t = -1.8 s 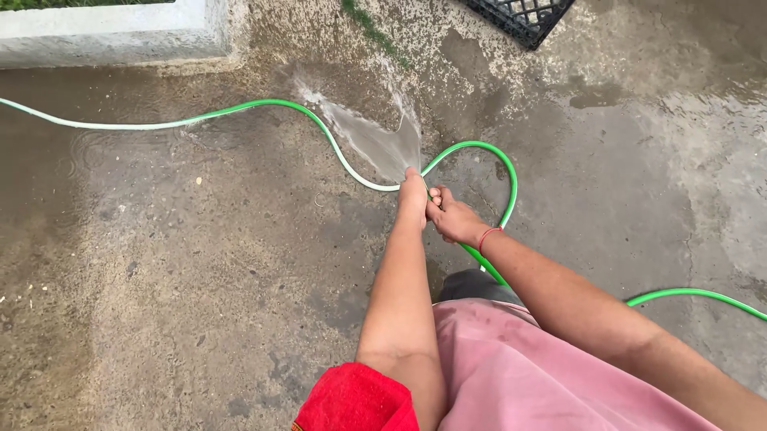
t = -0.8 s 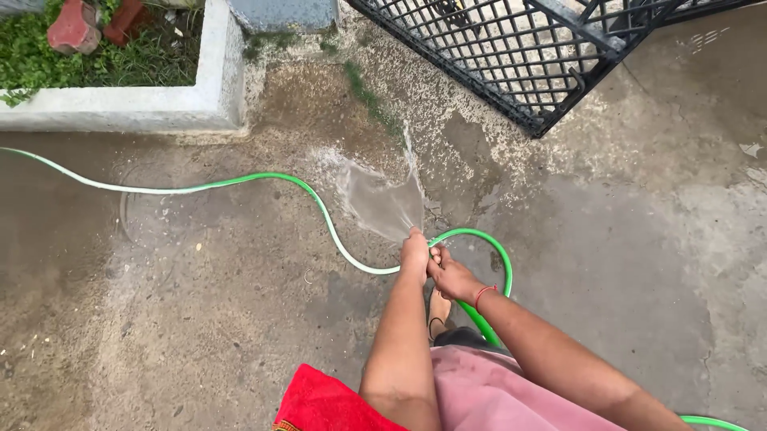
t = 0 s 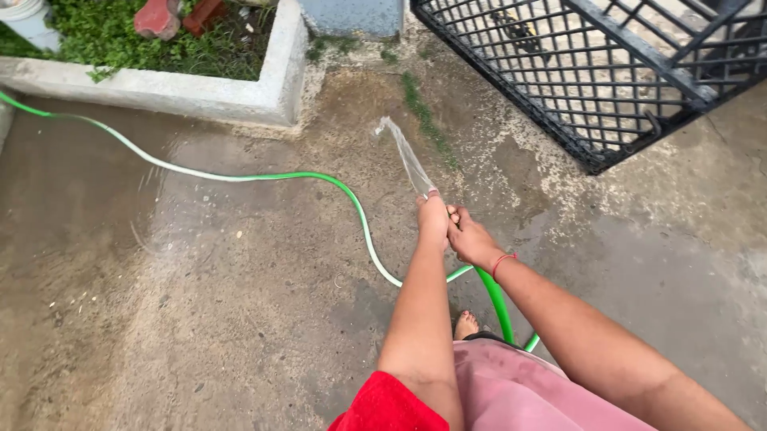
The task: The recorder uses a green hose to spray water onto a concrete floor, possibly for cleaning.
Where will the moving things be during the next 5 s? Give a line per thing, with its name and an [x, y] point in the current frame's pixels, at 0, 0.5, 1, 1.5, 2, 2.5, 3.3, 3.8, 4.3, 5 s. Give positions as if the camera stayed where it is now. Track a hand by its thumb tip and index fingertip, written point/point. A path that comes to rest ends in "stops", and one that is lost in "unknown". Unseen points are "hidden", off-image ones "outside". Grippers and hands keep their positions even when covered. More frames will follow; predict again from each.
green garden hose: [494, 291] [462, 294] [456, 302] [449, 317] [487, 338] [525, 341] [562, 351] [573, 351] [559, 330] [570, 320]
left hand: [433, 190]/[435, 193] [401, 207]/[408, 209] [403, 195]/[413, 201] [423, 229]/[431, 243] [449, 240]/[463, 261] [487, 242]/[497, 262] [539, 247]/[546, 270] [562, 246]/[565, 268] [557, 232]/[559, 254] [575, 232]/[575, 253]
right hand: [445, 217]/[453, 209] [409, 232]/[418, 224] [406, 223]/[420, 214] [417, 249]/[427, 258] [459, 270]/[461, 270] [499, 269]/[497, 280] [552, 278]/[551, 271] [573, 275]/[575, 273] [563, 251]/[568, 257] [583, 243]/[592, 254]

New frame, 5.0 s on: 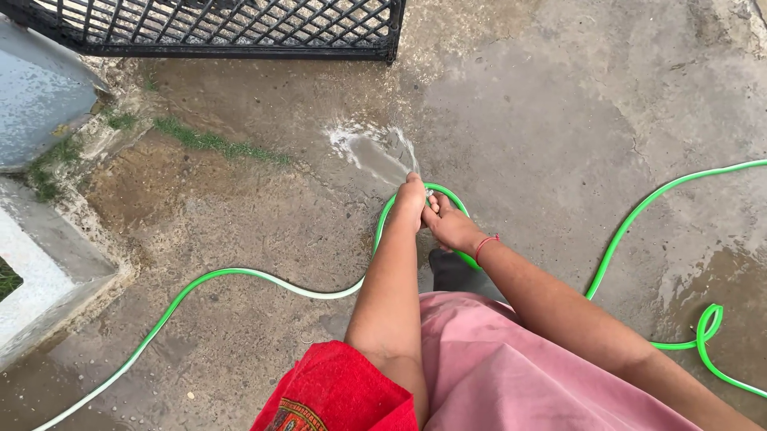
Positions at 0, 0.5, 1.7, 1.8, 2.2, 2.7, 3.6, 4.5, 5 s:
green garden hose: [469, 259] [504, 235] [541, 213] [541, 211] [533, 205] [513, 188] [540, 159] [597, 113] [595, 111]
left hand: [413, 175]/[428, 191] [442, 150]/[458, 167] [471, 135]/[488, 152] [470, 133]/[487, 150] [467, 125]/[484, 142] [453, 104]/[469, 122] [471, 84]/[486, 100] [529, 48]/[543, 67] [551, 29]/[550, 50]
right hand: [422, 207]/[437, 193] [464, 182]/[468, 171] [504, 158]/[501, 154] [505, 160]/[500, 151] [496, 150]/[497, 143] [471, 127]/[477, 126] [490, 100]/[494, 103] [570, 54]/[557, 68] [578, 48]/[570, 40]

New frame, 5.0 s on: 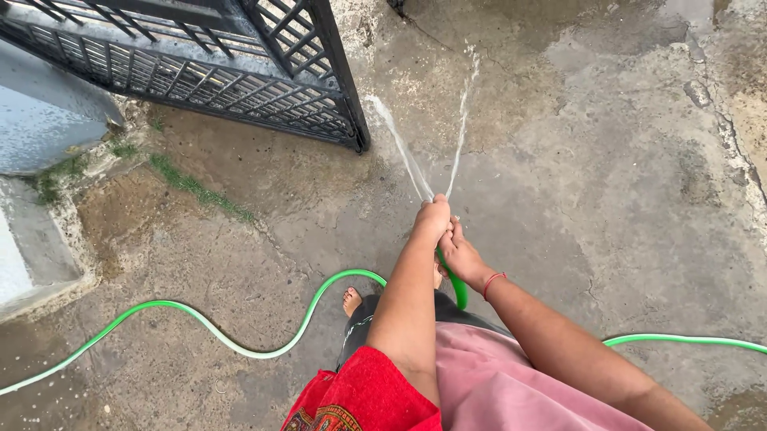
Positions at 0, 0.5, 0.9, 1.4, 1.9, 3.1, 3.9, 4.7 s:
green garden hose: [459, 287] [471, 275] [476, 276] [498, 275] [503, 245] [425, 324] [344, 419] outside
left hand: [438, 198]/[442, 212] [445, 180]/[448, 190] [481, 182]/[484, 198] [478, 176]/[488, 196] [481, 146]/[491, 163] [346, 268]/[363, 272] [285, 402]/[299, 407] outside
right hand: [443, 229]/[452, 213] [456, 203]/[466, 192] [481, 205]/[474, 205] [488, 202]/[485, 204] [490, 160]/[495, 168] [358, 291]/[375, 282] outside/[314, 425] outside

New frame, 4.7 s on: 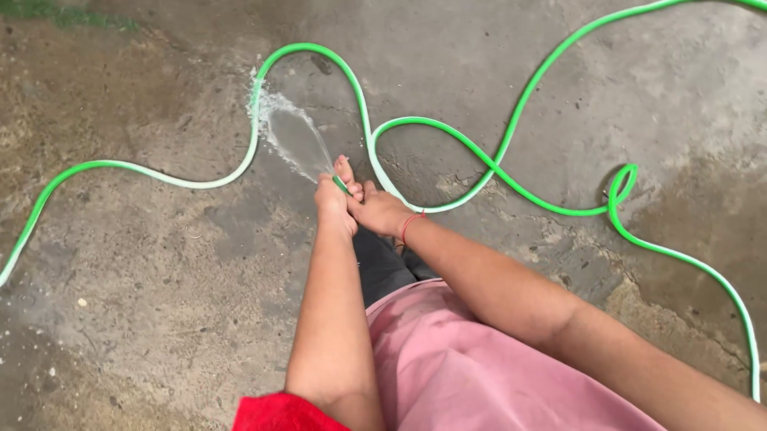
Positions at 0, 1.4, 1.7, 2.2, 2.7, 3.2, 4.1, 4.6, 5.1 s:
green garden hose: [379, 168] [465, 334] [536, 312] [606, 263] [593, 233] [593, 226] [650, 162] [554, 205] [640, 246]
left hand: [332, 170]/[344, 174] [463, 272]/[465, 284] [548, 253]/[549, 270] [624, 206]/[600, 211] [600, 203]/[588, 205] [602, 193]/[594, 188] [601, 161]/[594, 161] [562, 175]/[555, 172] [627, 202]/[627, 213]
right hand: [340, 194]/[367, 195] [485, 310]/[467, 320] [611, 290]/[585, 285] [618, 227]/[602, 221] [612, 205]/[607, 200] [604, 182]/[607, 179] [682, 169]/[659, 179] [587, 216]/[589, 189] [640, 258]/[636, 259]

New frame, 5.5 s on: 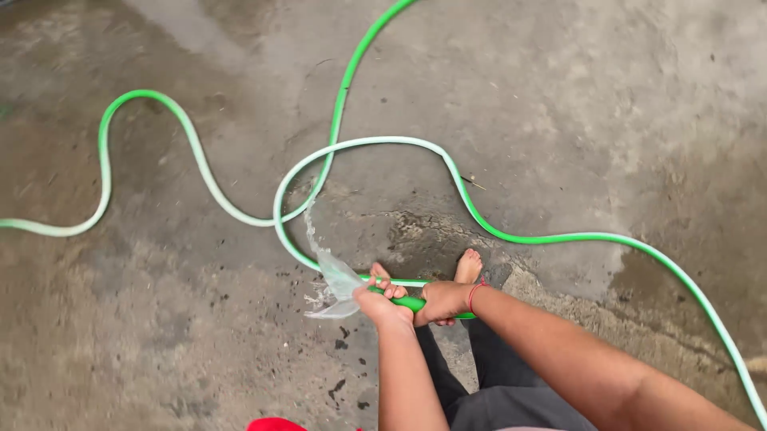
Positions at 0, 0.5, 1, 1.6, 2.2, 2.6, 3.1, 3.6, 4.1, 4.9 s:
green garden hose: [409, 303] outside outside outside outside outside outside outside outside outside
left hand: [362, 280]/[371, 277] outside/[282, 421] outside outside outside outside outside outside outside outside
right hand: [416, 321]/[436, 320] outside outside outside outside outside outside outside outside outside

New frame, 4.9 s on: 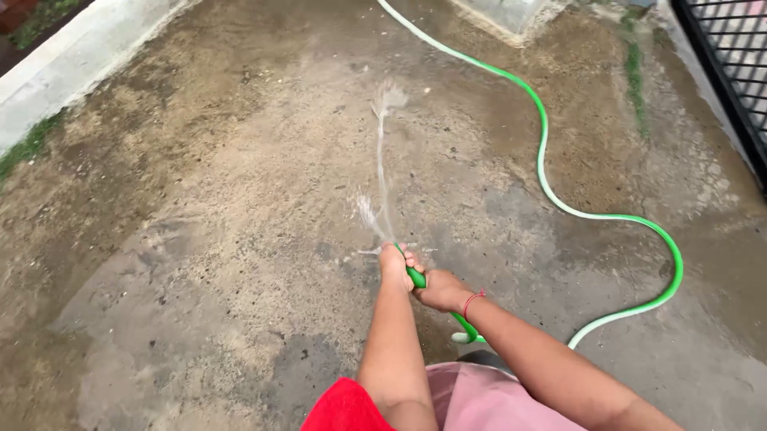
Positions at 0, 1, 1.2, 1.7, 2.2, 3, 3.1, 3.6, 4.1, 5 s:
green garden hose: [417, 278] [379, 192] [376, 174] [339, 161] [288, 125] [322, 70] [330, 76] [354, 76] [346, 79] [399, 115]
left hand: [388, 242]/[403, 247] [345, 165]/[364, 166] [340, 150]/[358, 151] [307, 143]/[321, 142] [265, 97]/[278, 100] [271, 19]/[285, 28] [283, 21]/[292, 30] [382, 25]/[377, 36] [408, 45]/[392, 59] [486, 127]/[469, 131]
right hand: [415, 291]/[425, 294] [372, 201]/[389, 209] [369, 185]/[383, 190] [334, 172]/[349, 178] [279, 133]/[295, 140] [281, 48]/[296, 55] [287, 51]/[299, 59] [343, 28]/[345, 41] [358, 40]/[354, 51] [428, 101]/[423, 102]

